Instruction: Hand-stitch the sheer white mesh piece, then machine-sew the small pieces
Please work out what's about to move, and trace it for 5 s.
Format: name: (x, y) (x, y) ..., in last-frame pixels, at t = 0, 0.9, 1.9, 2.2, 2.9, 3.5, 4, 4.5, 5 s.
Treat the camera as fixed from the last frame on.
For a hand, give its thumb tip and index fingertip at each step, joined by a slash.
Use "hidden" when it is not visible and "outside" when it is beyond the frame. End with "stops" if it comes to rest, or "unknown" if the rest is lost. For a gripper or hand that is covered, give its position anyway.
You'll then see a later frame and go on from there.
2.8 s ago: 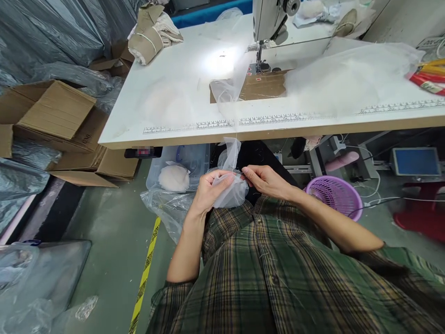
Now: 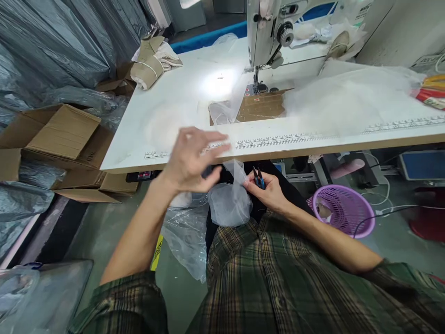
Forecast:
blue-handled thread snips: (259, 179) (289, 199) (264, 200) (260, 199) (268, 201) (269, 210) (252, 211) (247, 211) (268, 225)
sheer white mesh piece: (237, 174) (269, 220) (259, 213) (258, 215) (266, 225) (261, 231) (252, 232) (250, 232) (256, 246)
left hand: (220, 164)/(225, 147) (266, 203)/(265, 200) (260, 201)/(257, 205) (258, 202)/(256, 204) (266, 225)/(275, 224) (254, 220)/(250, 217) (248, 220)/(247, 217) (248, 217)/(247, 217) (252, 244)/(252, 234)
right hand: (241, 183)/(245, 187) (269, 205)/(266, 203) (269, 193)/(264, 206) (262, 200)/(261, 207) (257, 206)/(254, 215) (253, 223)/(254, 220) (249, 208)/(252, 219) (246, 211)/(254, 220) (258, 244)/(260, 239)

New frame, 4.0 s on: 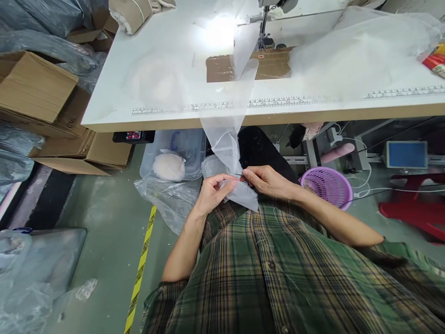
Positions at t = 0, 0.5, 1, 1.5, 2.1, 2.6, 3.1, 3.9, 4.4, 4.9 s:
blue-handled thread snips: (243, 176) (239, 176) (258, 188) (246, 161) (245, 165) (256, 174) outside outside hidden hidden
sheer white mesh piece: (242, 193) (241, 193) (246, 206) (225, 175) (223, 176) (225, 179) (225, 174) stops
sheer white mesh piece: hidden hidden hidden hidden hidden hidden hidden outside hidden (435, 77)
left hand: (238, 184)/(238, 183) (239, 180)/(238, 182) (241, 204)/(242, 197) (204, 159)/(202, 157) (207, 169)/(206, 161) (213, 177)/(216, 176) (220, 169)/(222, 167) (231, 156)/(236, 154) (358, 81)/(344, 54) outside/(308, 20)
right hand: (241, 172)/(243, 185) (238, 175)/(245, 185) (247, 203)/(249, 201) (234, 163)/(238, 168) (235, 169)/(235, 168) (244, 176)/(238, 175) outside outside unknown

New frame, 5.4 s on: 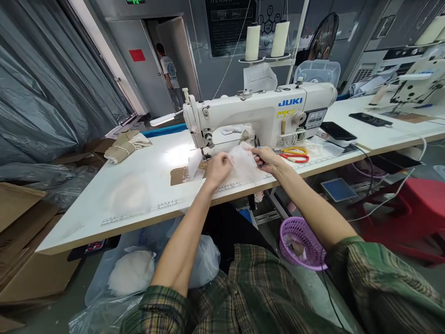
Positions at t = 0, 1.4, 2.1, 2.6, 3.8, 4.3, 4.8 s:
blue-handled thread snips: (256, 145) (261, 245) (239, 229) (228, 225) (254, 214) (252, 220) (227, 227)
sheer white mesh piece: (243, 165) (249, 267) (235, 253) (223, 250) (246, 231) (243, 226) (226, 251)
sheer white mesh piece: (236, 163) (232, 260) (220, 262) (165, 311) (203, 260) (206, 257) (199, 261)
left hand: (232, 160)/(232, 163) (248, 298)/(237, 279) (213, 250)/(212, 247) (141, 302)/(141, 301) (204, 248)/(204, 254) (199, 245)/(197, 239) (190, 264)/(187, 247)
right hand: (245, 150)/(249, 150) (255, 275)/(253, 268) (234, 248)/(237, 243) (219, 236)/(218, 241) (245, 220)/(256, 226) (242, 213)/(251, 221) (217, 232)/(231, 243)

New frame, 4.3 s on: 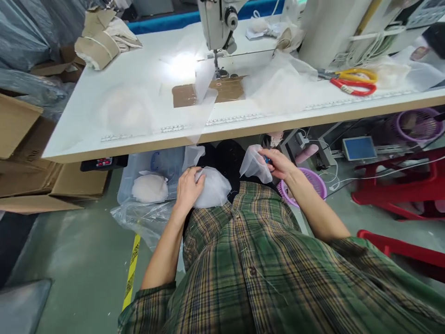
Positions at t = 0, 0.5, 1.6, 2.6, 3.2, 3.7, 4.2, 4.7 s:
blue-handled thread snips: (267, 160) (240, 161) (225, 171) (216, 162) (227, 183) (209, 186) (205, 189) (223, 198)
sheer white mesh piece: (194, 155) (194, 155) (194, 155) (194, 179) (204, 195) (202, 203) (200, 205) (207, 215)
sheer white mesh piece: (255, 164) (235, 183) (206, 188) hidden hidden hidden hidden hidden
left hand: (205, 176)/(203, 170) (197, 189)/(194, 176) (199, 179)/(190, 174) (184, 164)/(182, 159) (206, 190)/(206, 189) (204, 194)/(205, 193) (204, 194)/(204, 198) (214, 211)/(215, 212)
right hand: (257, 151)/(265, 161) (228, 165)/(241, 178) (215, 173)/(216, 177) (202, 169)/(203, 171) (215, 189)/(215, 188) (205, 183)/(208, 194) (204, 188)/(214, 198) (215, 219)/(214, 207)

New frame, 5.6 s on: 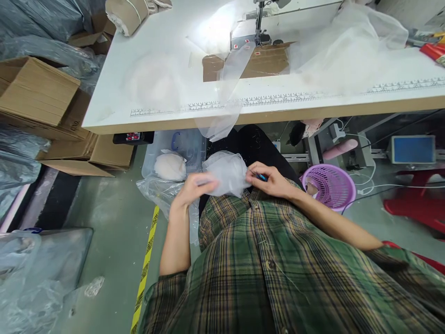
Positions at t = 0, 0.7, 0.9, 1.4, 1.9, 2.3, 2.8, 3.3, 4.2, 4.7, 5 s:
blue-handled thread snips: (260, 176) (255, 196) (256, 199) (245, 154) (248, 152) (245, 168) (262, 179) (250, 159) (249, 140) (275, 150) (248, 155)
sheer white mesh piece: (227, 173) (229, 182) (229, 183) (230, 185) (228, 182) (226, 181) (229, 195) (226, 172) (222, 169) stops
sheer white mesh piece: (218, 121) (218, 121) (218, 121) (218, 121) (218, 121) (218, 121) (218, 121) (218, 121) (223, 127) (226, 170) (227, 169)
left hand: (219, 187)/(219, 186) (224, 188)/(223, 187) (220, 187)/(219, 186) (219, 192)/(219, 192) (220, 186)/(220, 186) (224, 173)/(222, 175) (220, 188)/(217, 189) (214, 164)/(204, 156) (222, 139)/(216, 143) (235, 181)/(234, 177) (227, 174)/(224, 167)
right hand: (247, 181)/(248, 184) (246, 206)/(242, 206) (246, 210)/(241, 211) (235, 161)/(238, 160) (236, 154)/(240, 157) (236, 180)/(239, 185) (253, 195)/(254, 194) (241, 165)/(242, 168) (235, 140)/(234, 139) (248, 160)/(244, 163) (231, 160)/(235, 167)

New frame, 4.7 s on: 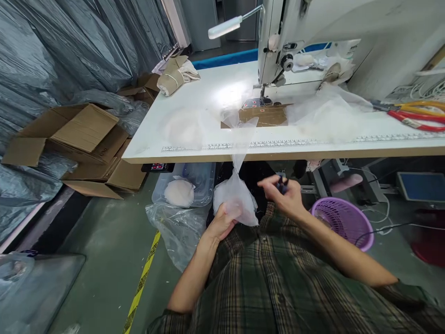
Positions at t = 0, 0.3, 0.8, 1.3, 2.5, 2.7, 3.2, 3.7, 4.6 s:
blue-handled thread snips: (282, 185) (258, 187) (263, 202) (245, 195) (254, 183) (258, 184) (278, 177) (256, 176) (277, 164)
sheer white mesh piece: (238, 199) (239, 199) (245, 211) (237, 207) (180, 133) (185, 127) stops
sheer white mesh piece: (241, 146) (241, 146) (241, 146) (241, 146) (241, 146) (241, 146) (245, 157) (250, 168) (252, 171)
left hand: (246, 210)/(245, 207) (238, 203)/(235, 197) (248, 201)/(244, 201) (241, 199)/(241, 198) (187, 119)/(190, 122) (188, 112)/(188, 103) (235, 175)/(234, 172) (243, 200)/(245, 201) (252, 210)/(253, 212)
right hand: (258, 192)/(254, 194) (243, 191)/(246, 197) (249, 204)/(251, 208) (243, 191)/(249, 205) (255, 184)/(253, 197) (259, 185)/(255, 199) (265, 175)/(262, 179) (244, 175)/(248, 181) (264, 161)/(262, 169)

